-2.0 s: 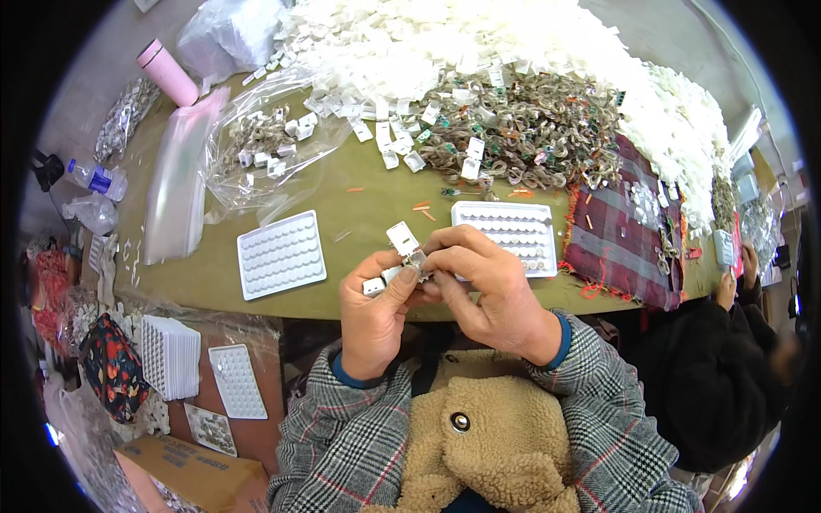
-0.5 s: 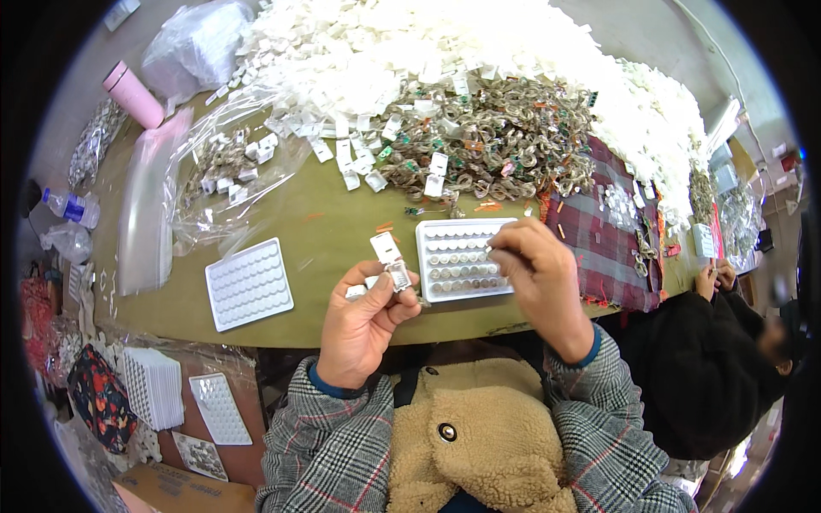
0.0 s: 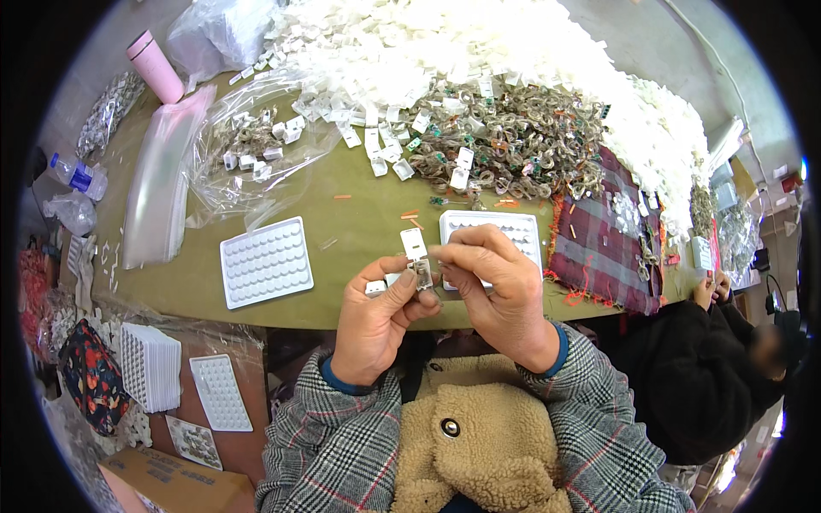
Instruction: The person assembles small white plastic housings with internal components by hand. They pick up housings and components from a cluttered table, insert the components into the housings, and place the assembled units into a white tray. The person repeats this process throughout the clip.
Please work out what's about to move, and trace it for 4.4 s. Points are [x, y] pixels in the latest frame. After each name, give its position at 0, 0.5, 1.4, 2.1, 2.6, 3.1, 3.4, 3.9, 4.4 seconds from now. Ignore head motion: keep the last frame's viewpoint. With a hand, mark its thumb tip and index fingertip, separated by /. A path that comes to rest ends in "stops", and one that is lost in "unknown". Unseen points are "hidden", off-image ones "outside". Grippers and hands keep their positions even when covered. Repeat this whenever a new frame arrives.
white hinged plastic housing: [417, 256] [400, 259] [392, 252] [393, 250] [409, 254] [407, 250] [412, 258] [467, 295] [505, 323]
closed white housing with wire: [376, 287] [367, 283] [360, 273] [361, 279] [373, 286] [370, 282] [375, 291] [424, 317] [469, 328]
left hand: [401, 273]/[413, 261] [398, 270]/[405, 263] [390, 262]/[398, 252] [387, 262]/[400, 246] [395, 272]/[405, 264] [394, 264]/[405, 254] [403, 275]/[413, 271] [460, 308]/[465, 300] [499, 328]/[497, 325]
right hand: [447, 270]/[441, 243] [514, 245]/[516, 225] [539, 241]/[536, 224] [529, 239]/[526, 225] [428, 278]/[422, 260] [429, 267]/[431, 251] [426, 279]/[423, 266] [497, 324]/[488, 310] [501, 314]/[504, 311]

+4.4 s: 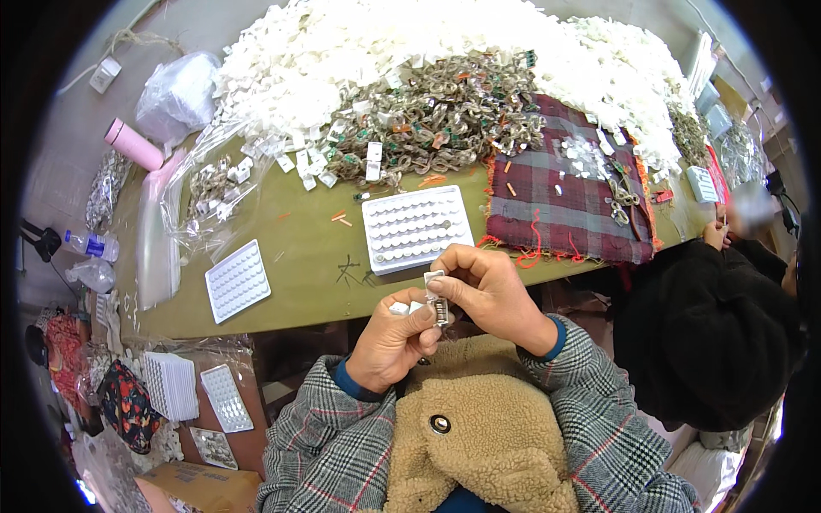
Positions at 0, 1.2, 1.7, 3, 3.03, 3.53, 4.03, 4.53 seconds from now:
white hinged plastic housing: [437, 298] [434, 296] [493, 293] [410, 293] [411, 292] [271, 211] hidden hidden
closed white housing with wire: [399, 308] [401, 299] [462, 283] [367, 306] [368, 306] hidden hidden hidden
left hand: [428, 304]/[432, 301] [413, 283]/[434, 284] [481, 284]/[490, 282] [394, 295]/[411, 281] [395, 295]/[411, 281] [305, 206]/[301, 191] [322, 173]/[310, 173] [369, 157]/[359, 161]
right hand: [429, 289]/[434, 286] [449, 317]/[449, 295] [563, 197]/[564, 191] [433, 288]/[429, 280] [433, 288]/[429, 280] [460, 259]/[458, 245] [490, 258]/[489, 249] [485, 257]/[486, 248]

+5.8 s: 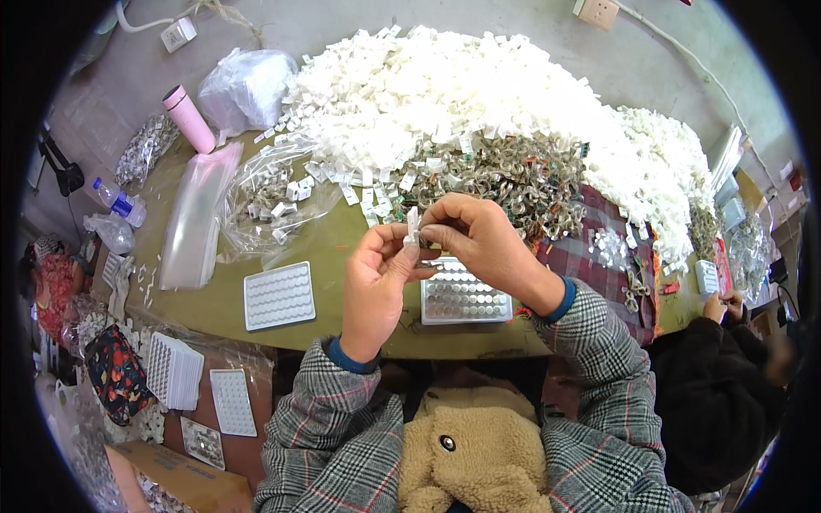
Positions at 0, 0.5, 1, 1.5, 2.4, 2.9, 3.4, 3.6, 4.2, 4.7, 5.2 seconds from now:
white hinged plastic housing: [412, 228] [437, 298] [442, 304] [444, 313] [430, 310] [434, 319] [428, 320] [429, 319] [416, 309] [422, 329] [427, 321]
coiled wire with green circuit board: [425, 239] [448, 289] [458, 313] [452, 324] [462, 329] [449, 330] [446, 330] [444, 328] [427, 316] [435, 332] [437, 338]
left hand: [413, 240]/[416, 229] [430, 299]/[435, 283] [428, 319]/[433, 300] [443, 332]/[437, 304] [429, 331]/[429, 312] [423, 330]/[429, 314] [422, 335]/[426, 313] [416, 328]/[428, 314] [411, 322]/[419, 313] [430, 339]/[417, 327] [412, 326]/[429, 317]
right hand: [428, 231]/[429, 231] [451, 300]/[456, 291] [465, 317]/[464, 314] [459, 313]/[459, 336] [470, 322]/[466, 338] [457, 334]/[455, 333] [453, 331]/[454, 330] [452, 329]/[452, 328] [435, 343]/[430, 319] [450, 340]/[452, 334] [450, 345]/[454, 340]

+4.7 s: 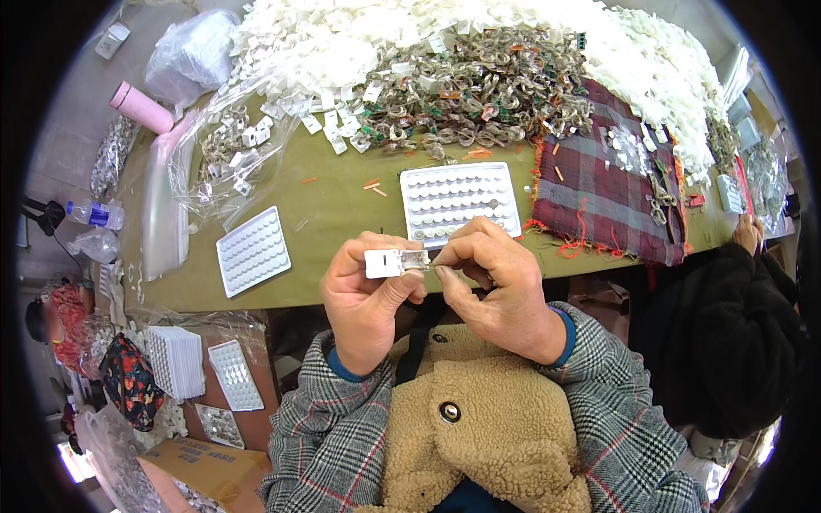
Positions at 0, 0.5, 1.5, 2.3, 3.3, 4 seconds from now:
white hinged plastic housing: [396, 262] [403, 249] [436, 255] [443, 249] [446, 267] [459, 255]
coiled wire with green circuit board: [422, 262] [426, 270] [460, 286] [468, 284] [468, 304] hidden
left hand: [416, 273]/[398, 259] [393, 259]/[414, 244] [427, 264]/[442, 252] [429, 261]/[446, 250] [448, 278]/[456, 266] [449, 275]/[461, 261]
right hand: [444, 270]/[444, 262] [445, 277]/[449, 269] [501, 220]/[504, 212] [495, 235]/[491, 224] [513, 238]/[517, 220] [474, 274]/[474, 258]

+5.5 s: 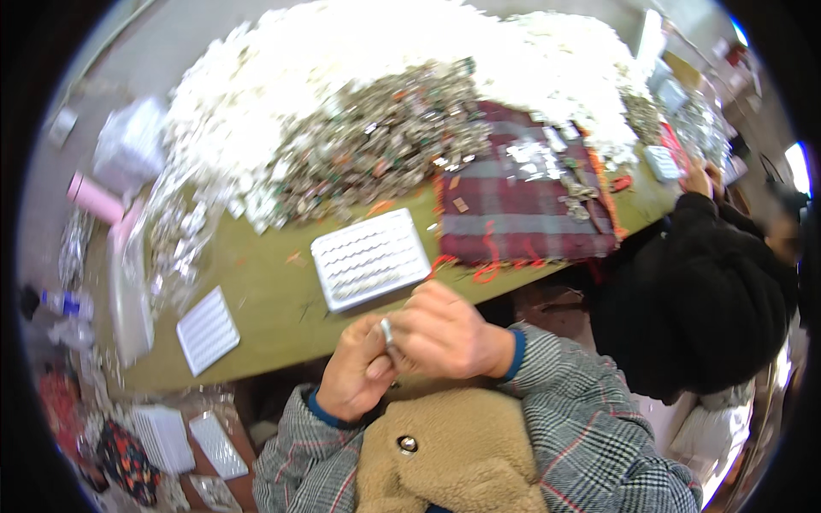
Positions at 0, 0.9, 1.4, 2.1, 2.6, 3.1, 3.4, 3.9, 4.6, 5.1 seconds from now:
white hinged plastic housing: [387, 335] [433, 325] [373, 333] [355, 329] [314, 315] [274, 300] [247, 318] [290, 330] hidden hidden
coiled wire with green circuit board: hidden hidden hidden hidden [355, 217] [277, 276] [249, 299] [296, 321] [430, 229] [417, 236]
left hand: [375, 321]/[392, 326] [421, 317]/[432, 311] [357, 332]/[374, 312] [339, 322]/[358, 304] [297, 299]/[316, 313] [296, 284]/[285, 259] [252, 291]/[267, 291] [315, 313]/[321, 320] [261, 219]/[255, 222] [252, 239]/[250, 232]
right hand: [402, 349]/[402, 334] [511, 186]/[514, 184] [397, 322]/[397, 318] [380, 280]/[375, 270] [358, 211]/[373, 211] [308, 243]/[325, 247] [285, 271]/[293, 266] [306, 317]/[301, 304] [436, 231]/[440, 226] [418, 238]/[420, 239]

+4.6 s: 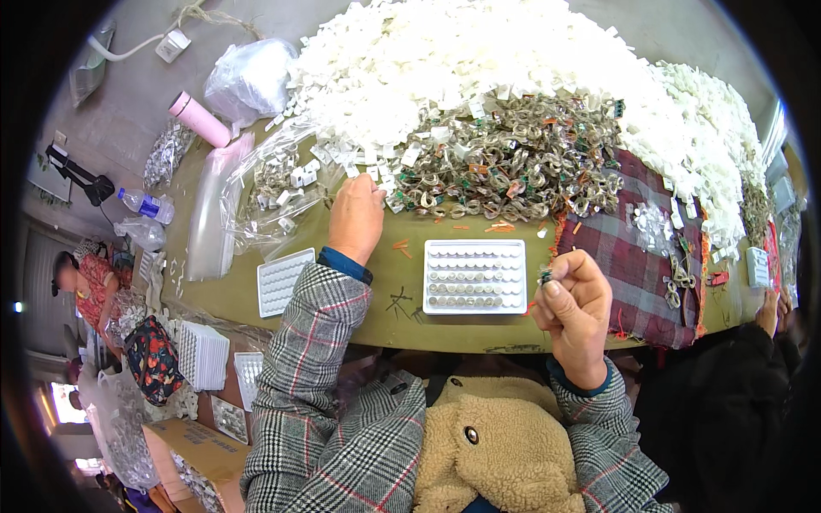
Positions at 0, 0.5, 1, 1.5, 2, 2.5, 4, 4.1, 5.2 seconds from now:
white hinged plastic housing: hidden hidden hidden [407, 316] [393, 332] [384, 341] [401, 328] [402, 327] [406, 343]
coiled wire with green circuit board: [545, 276] [530, 278] [503, 270] [467, 316] [432, 332] [438, 339] [446, 353] stops
white hinged plastic housing: hidden hidden [461, 314] [433, 307] [423, 317] [411, 332] [433, 319] [433, 318] [438, 324]
left hand: [376, 193]/[369, 195] [363, 213]/[363, 206] [449, 327]/[455, 308] [426, 320]/[435, 306] [414, 327]/[426, 313] [426, 344]/[416, 324] [416, 329]/[427, 321] [417, 328]/[428, 320] [424, 337]/[437, 327]
right hand: [550, 281]/[555, 276] [531, 281]/[532, 280] [510, 264]/[488, 264] [477, 315]/[479, 311] [444, 345]/[439, 329] [452, 351]/[450, 341] [508, 275]/[511, 266] [506, 274]/[509, 267] [448, 352]/[442, 342]

